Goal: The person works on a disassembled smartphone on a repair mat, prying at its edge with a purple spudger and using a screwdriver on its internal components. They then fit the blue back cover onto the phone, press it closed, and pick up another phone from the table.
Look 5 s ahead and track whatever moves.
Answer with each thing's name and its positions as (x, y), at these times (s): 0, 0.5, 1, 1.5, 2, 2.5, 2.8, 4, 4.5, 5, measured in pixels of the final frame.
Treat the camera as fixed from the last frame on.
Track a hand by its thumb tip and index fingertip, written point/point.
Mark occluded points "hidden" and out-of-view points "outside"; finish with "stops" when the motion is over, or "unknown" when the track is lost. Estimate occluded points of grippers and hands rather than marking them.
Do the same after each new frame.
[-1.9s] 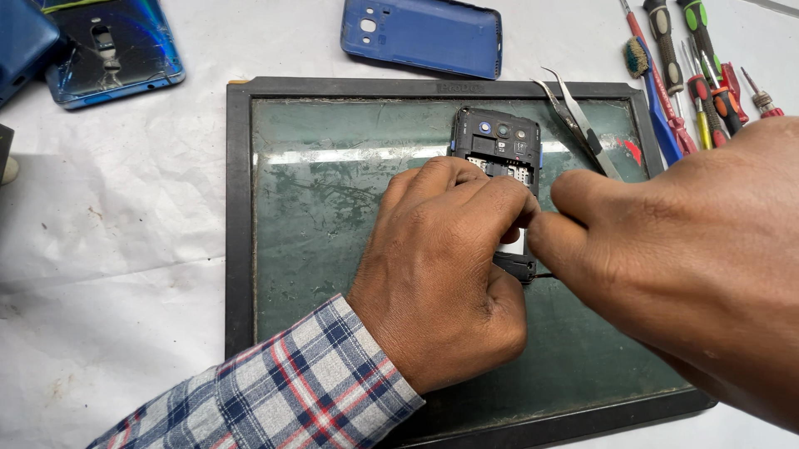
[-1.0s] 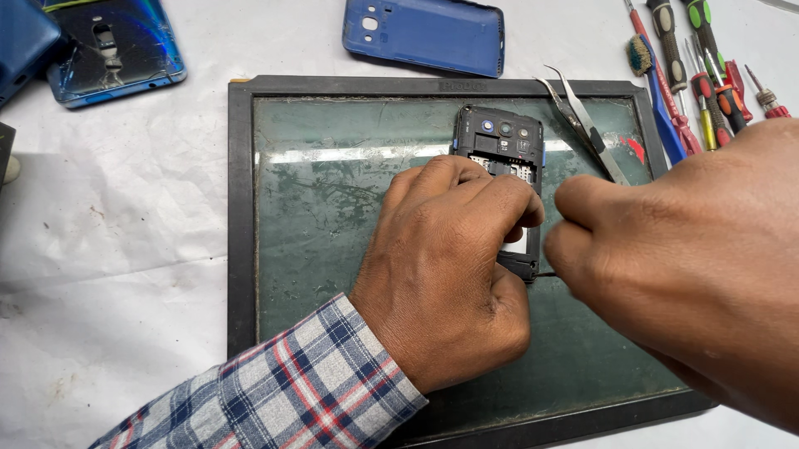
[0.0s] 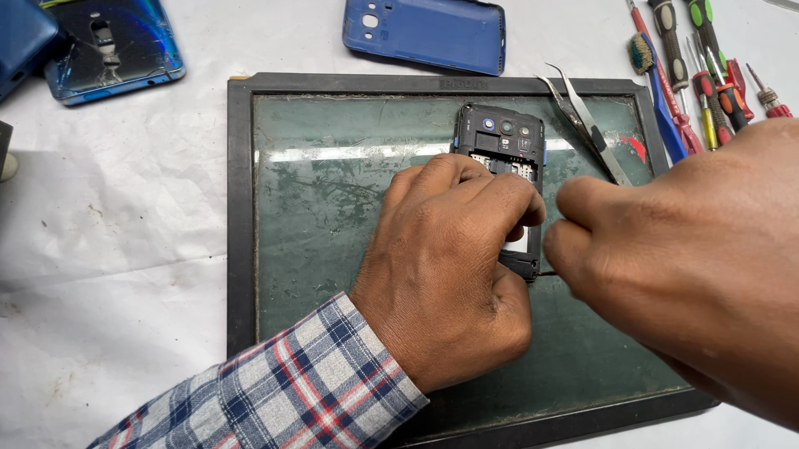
black smartphone body: (499, 177) (500, 177) (499, 177) (499, 177) (500, 176) (501, 176) (499, 177) (512, 243) (525, 303) (530, 304)
purple precision screwdriver: (552, 273) (553, 273) (553, 272) (552, 272) (550, 272) hidden hidden (584, 186) (585, 161) (573, 176)
left hand: (477, 277)/(522, 234) (477, 278)/(523, 233) (477, 276)/(524, 231) (479, 277)/(523, 232) (479, 276)/(523, 232) (481, 276)/(522, 232) (478, 273)/(520, 229) (489, 246)/(493, 139) (504, 265)/(468, 194) (507, 246)/(479, 180)
right hand: (633, 287)/(617, 250) (628, 271)/(612, 240) (664, 285)/(631, 249) (635, 268)/(608, 234) (662, 284)/(618, 245) (635, 266)/(592, 232) (644, 282)/(608, 245) (574, 202)/(573, 172) (582, 173)/(597, 159) (574, 192)/(576, 169)

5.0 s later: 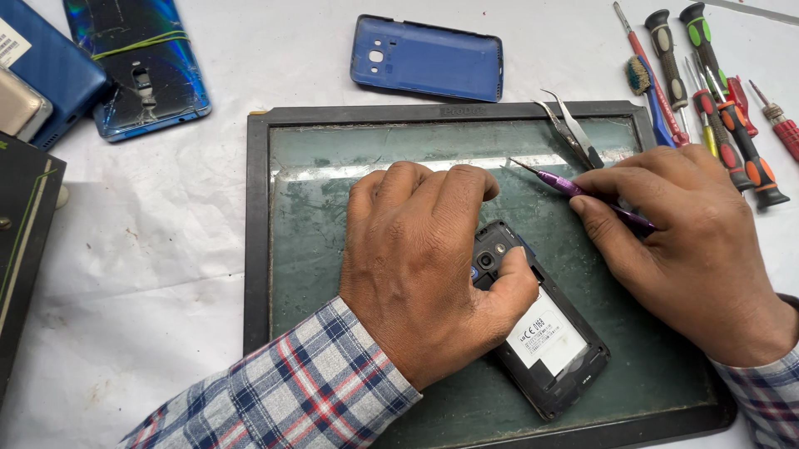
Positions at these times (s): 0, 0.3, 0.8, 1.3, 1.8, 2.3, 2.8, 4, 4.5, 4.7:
black smartphone body: (536, 319) (534, 319) (533, 319) (533, 319) (533, 319) (533, 319) (533, 319) (518, 295) (526, 287) (526, 287)
blue LG back cover: (427, 59) (427, 59) (427, 59) (422, 53) (438, 36) (548, 134) (548, 181) (558, 248) (525, 278) (526, 279)
left hand: (516, 262)/(487, 197) (514, 250)/(487, 199) (489, 238)/(480, 200) (497, 235)/(490, 193) (493, 189)/(447, 128) (476, 126)/(443, 96) (481, 152)/(486, 180) (426, 219)/(442, 134) (439, 209)/(446, 137) (441, 209)/(450, 136)
right hand: (585, 207)/(586, 184) (578, 205)/(579, 175) (484, 110)/(479, 92) (445, 85)/(461, 79) (505, 37)/(516, 45) (640, 131)/(597, 155) (567, 268)/(630, 147) (579, 316)/(607, 196) (561, 348)/(561, 232) (562, 347)/(563, 233)

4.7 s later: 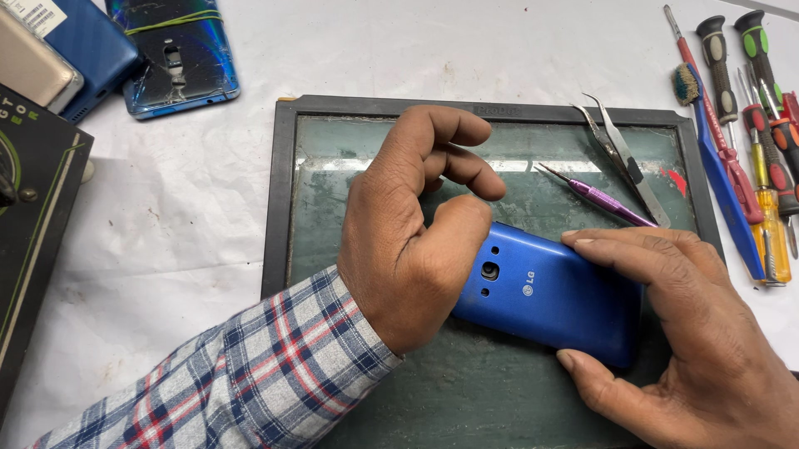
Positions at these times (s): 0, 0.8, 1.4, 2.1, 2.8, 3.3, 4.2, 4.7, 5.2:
black smartphone body: (544, 297) (542, 294) (542, 294) (541, 292) (537, 289) (536, 288) (533, 287) (534, 286) (574, 279)
blue LG back cover: (548, 291) (546, 288) (546, 288) (545, 286) (540, 283) (539, 282) (536, 282) (537, 282) (572, 290)
left hand: (461, 210)/(475, 135) (472, 234)/(488, 157) (474, 233)/(490, 163) (474, 236)/(497, 158) (459, 238)/(493, 182) (461, 233)/(494, 179) (453, 229)/(487, 175) (537, 327)/(511, 220) (546, 325)/(555, 245)
right hand: (573, 360)/(584, 244) (568, 361)/(571, 252) (537, 395)/(507, 316) (534, 393)/(504, 316) (570, 342)/(542, 295) (578, 348)/(549, 302) (652, 348)/(601, 316) (578, 343)/(586, 229) (600, 329)/(611, 270)

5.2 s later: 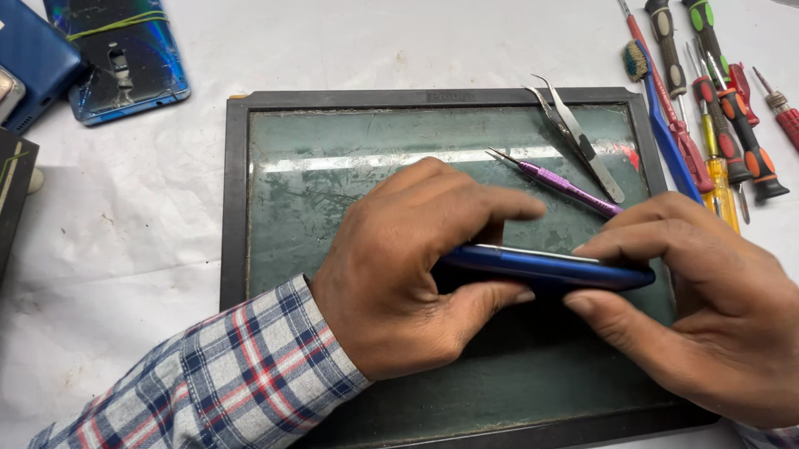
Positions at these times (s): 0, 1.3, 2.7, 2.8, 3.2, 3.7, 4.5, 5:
black smartphone body: (544, 259) (560, 252) (581, 261) (589, 266) (577, 268) (574, 270) (567, 278) (535, 269)
blue LG back cover: (544, 271) (559, 268) (581, 273) (589, 276) (574, 288) (569, 292) (561, 295) (522, 266)
left hand: (522, 307)/(523, 228) (542, 296)/(527, 250) (514, 260)/(520, 244) (514, 263)/(526, 235) (514, 286)/(528, 235) (490, 288)/(526, 224) (486, 280)/(515, 227) (556, 268)/(513, 162)
right hand: (579, 308)/(586, 250) (586, 284)/(600, 243) (609, 298)/(639, 251) (615, 297)/(652, 248) (595, 308)/(638, 264) (588, 308)/(630, 269) (566, 312)/(596, 247) (613, 348)/(544, 258)

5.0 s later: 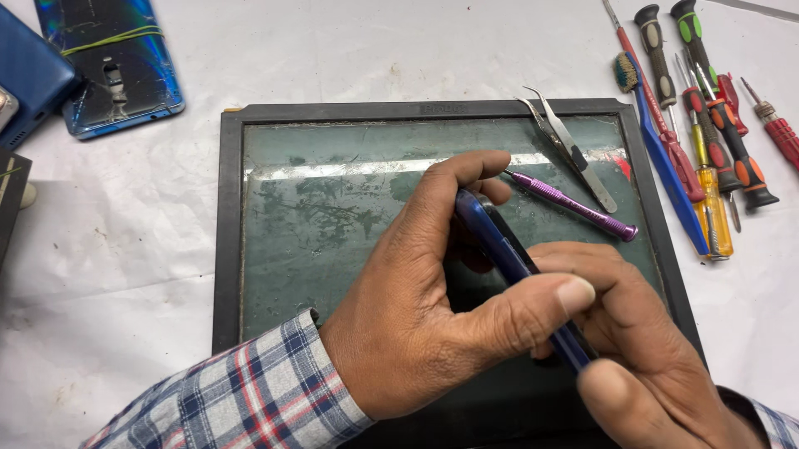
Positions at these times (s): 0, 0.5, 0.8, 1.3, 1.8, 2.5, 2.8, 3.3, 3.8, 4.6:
black smartphone body: (531, 277) (436, 331) (448, 343) (438, 339) (443, 339) (448, 346) (445, 350) (443, 357) (464, 337) (510, 340)
blue LG back cover: (518, 274) (421, 337) (433, 341) (427, 339) (430, 337) (435, 348) (433, 351) (432, 357) (458, 337) (510, 340)
curved metal tweezers: (568, 148) (568, 148) (571, 142) (634, 109) (605, 262) (564, 294) (567, 301) (574, 310) (590, 278) (582, 258)
left hand: (550, 278)/(507, 171) (489, 225)/(521, 234) (484, 185)/(482, 268) (476, 175)/(468, 269) (484, 172)/(467, 264) (491, 190)/(464, 280) (494, 194)/(465, 285) (510, 209)/(485, 288) (498, 188)/(477, 267) (517, 233)/(502, 264)
right hand: (610, 356)/(540, 265) (592, 196)/(607, 153) (582, 161)/(597, 151) (638, 150)/(662, 126) (625, 299)/(615, 243) (569, 308)/(579, 272) (567, 308)/(578, 280) (578, 328)/(577, 296) (600, 300)/(599, 261) (584, 284)/(543, 288)

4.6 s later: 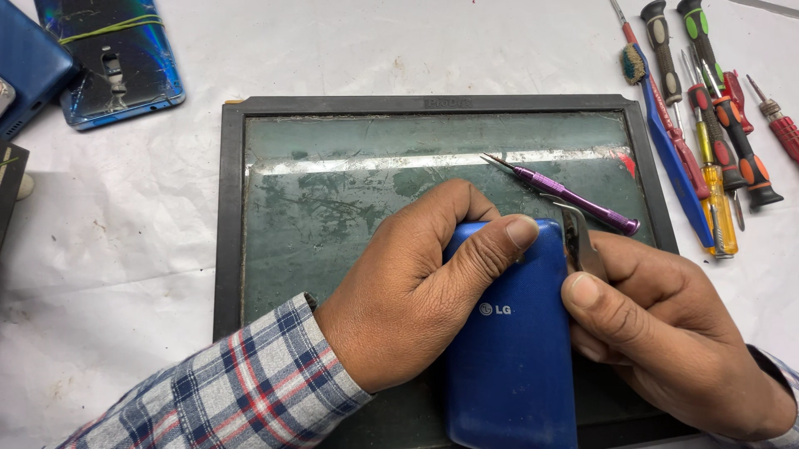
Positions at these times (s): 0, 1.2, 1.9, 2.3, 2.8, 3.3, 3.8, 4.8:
black smartphone body: (509, 337) (586, 260) (592, 279) (588, 282) (588, 284) (580, 284) (600, 295) (653, 330)
blue LG back cover: (509, 337) (589, 260) (597, 279) (592, 282) (593, 283) (585, 284) (607, 292) (658, 305)
curved metal tweezers: (584, 256) (649, 179) (640, 193) (637, 196) (638, 196) (638, 199) (619, 200) (582, 232)
left hand: (519, 230)/(502, 261) (503, 202)/(538, 153) (539, 240)/(548, 187) (537, 243)/(544, 188) (539, 246)/(548, 189) (533, 246)/(538, 190) (535, 256)/(542, 148) (542, 273)/(555, 235)
right hand: (584, 281)/(542, 285) (645, 220)/(563, 222) (645, 222)/(590, 228) (636, 226)/(578, 227) (639, 225)/(576, 229) (637, 232)/(575, 226) (637, 225)/(578, 238) (595, 251)/(554, 268)

